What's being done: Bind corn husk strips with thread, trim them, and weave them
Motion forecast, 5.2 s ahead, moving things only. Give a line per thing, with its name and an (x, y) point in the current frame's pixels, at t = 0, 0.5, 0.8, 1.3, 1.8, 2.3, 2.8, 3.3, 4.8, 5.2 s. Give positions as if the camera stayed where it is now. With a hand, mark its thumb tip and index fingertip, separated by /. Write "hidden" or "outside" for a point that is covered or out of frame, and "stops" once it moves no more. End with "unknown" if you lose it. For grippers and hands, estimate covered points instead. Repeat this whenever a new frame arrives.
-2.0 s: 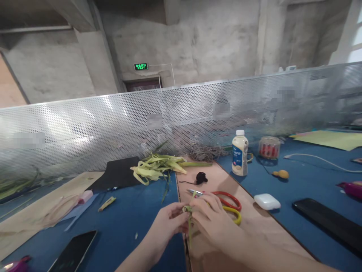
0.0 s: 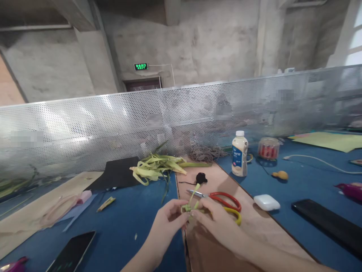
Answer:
green woven corn husk piece: (188, 209) (189, 209) (189, 210) (189, 210) (188, 210) (188, 210) (187, 211) (184, 208) (190, 213) (191, 215)
left hand: (191, 213)/(189, 206) (191, 215)/(190, 208) (192, 216)/(191, 209) (192, 219)/(190, 207) (192, 219)/(190, 207) (193, 219)/(190, 208) (192, 215)/(189, 208) (185, 207)/(182, 203) (195, 219)/(193, 216) (195, 220)/(194, 216)
right hand: (195, 210)/(197, 216) (193, 211)/(193, 216) (192, 212)/(193, 220) (193, 210)/(196, 219) (192, 210)/(201, 223) (193, 212)/(200, 227) (194, 209)/(198, 227) (204, 221)/(191, 214) (194, 211)/(196, 217) (193, 208)/(194, 212)

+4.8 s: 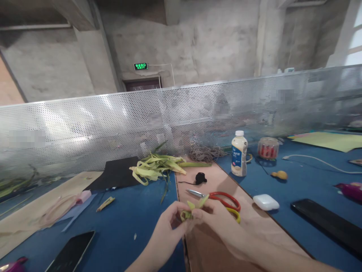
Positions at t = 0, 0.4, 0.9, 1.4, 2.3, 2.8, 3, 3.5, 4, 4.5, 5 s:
left hand: (194, 219)/(193, 216) (194, 220)/(193, 216) (193, 224)/(193, 200) (188, 222)/(192, 202) (192, 223)/(194, 205) (193, 222)/(195, 204) (191, 221)/(193, 204) (189, 220)/(193, 205) (188, 225)/(196, 207) stops

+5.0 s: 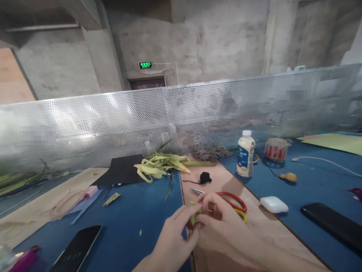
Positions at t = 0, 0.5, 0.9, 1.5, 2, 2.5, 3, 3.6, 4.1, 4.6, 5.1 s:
left hand: (195, 225)/(203, 207) (196, 223)/(198, 200) (201, 223)/(199, 210) (192, 207)/(194, 216) (187, 205)/(190, 214) (184, 202)/(185, 207) (187, 200)/(188, 205) (182, 199)/(184, 205) (179, 198)/(181, 204) (181, 200)/(182, 205) (190, 202)/(192, 213)

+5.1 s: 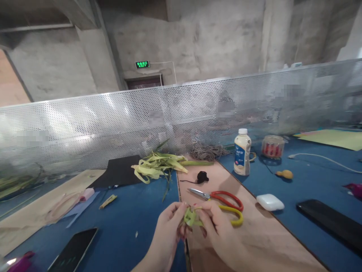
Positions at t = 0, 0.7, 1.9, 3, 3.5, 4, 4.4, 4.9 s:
green woven corn husk piece: (191, 218) (188, 214) (185, 213) (185, 215) (185, 214) (184, 211) (187, 207) (188, 207)
left hand: (185, 202)/(187, 213) (178, 201)/(178, 211) (176, 202)/(176, 209) (177, 201)/(176, 208) (177, 201)/(177, 209) (175, 200)/(174, 208) (183, 200)/(182, 201) (189, 207)/(188, 208)
right hand: (200, 210)/(195, 211) (200, 208)/(194, 209) (189, 225)/(185, 204) (191, 224)/(180, 211) (191, 231)/(182, 198) (192, 227)/(186, 193) (191, 220)/(187, 191) (193, 212)/(187, 191)

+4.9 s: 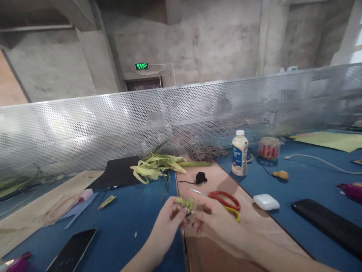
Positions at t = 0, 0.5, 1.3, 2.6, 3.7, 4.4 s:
green woven corn husk piece: (187, 206) (188, 206) (188, 214) (191, 219) (180, 208) (189, 225)
left hand: (188, 207)/(187, 207) (189, 208)/(188, 207) (187, 207)/(194, 210) (197, 224)/(198, 228) (191, 214)/(190, 216) (201, 237)/(201, 239)
right hand: (191, 212)/(186, 191) (194, 210)/(189, 187) (190, 221)/(182, 195) (198, 205)/(194, 191) unknown

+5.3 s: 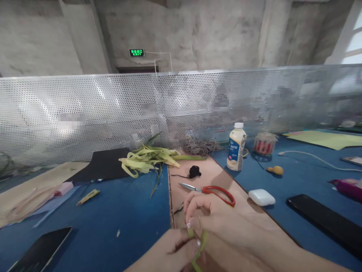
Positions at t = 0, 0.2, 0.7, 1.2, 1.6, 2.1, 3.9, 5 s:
green woven corn husk piece: (198, 243) (199, 243) (186, 233) (185, 233) (174, 201) (177, 206) (181, 214) (187, 209)
left hand: (204, 240)/(208, 267) (206, 241)/(210, 269) (190, 218)/(192, 244) (193, 222)/(192, 245) (176, 201)/(181, 197) (181, 206)/(184, 194) (176, 206)/(181, 194) (181, 214)/(182, 219)
right hand: (187, 225)/(190, 227) (188, 221)/(191, 224) (190, 207)/(192, 222) (191, 205)/(201, 219) (191, 219)/(184, 212) (174, 224)/(174, 242) (183, 221)/(185, 228) (187, 200)/(183, 184)

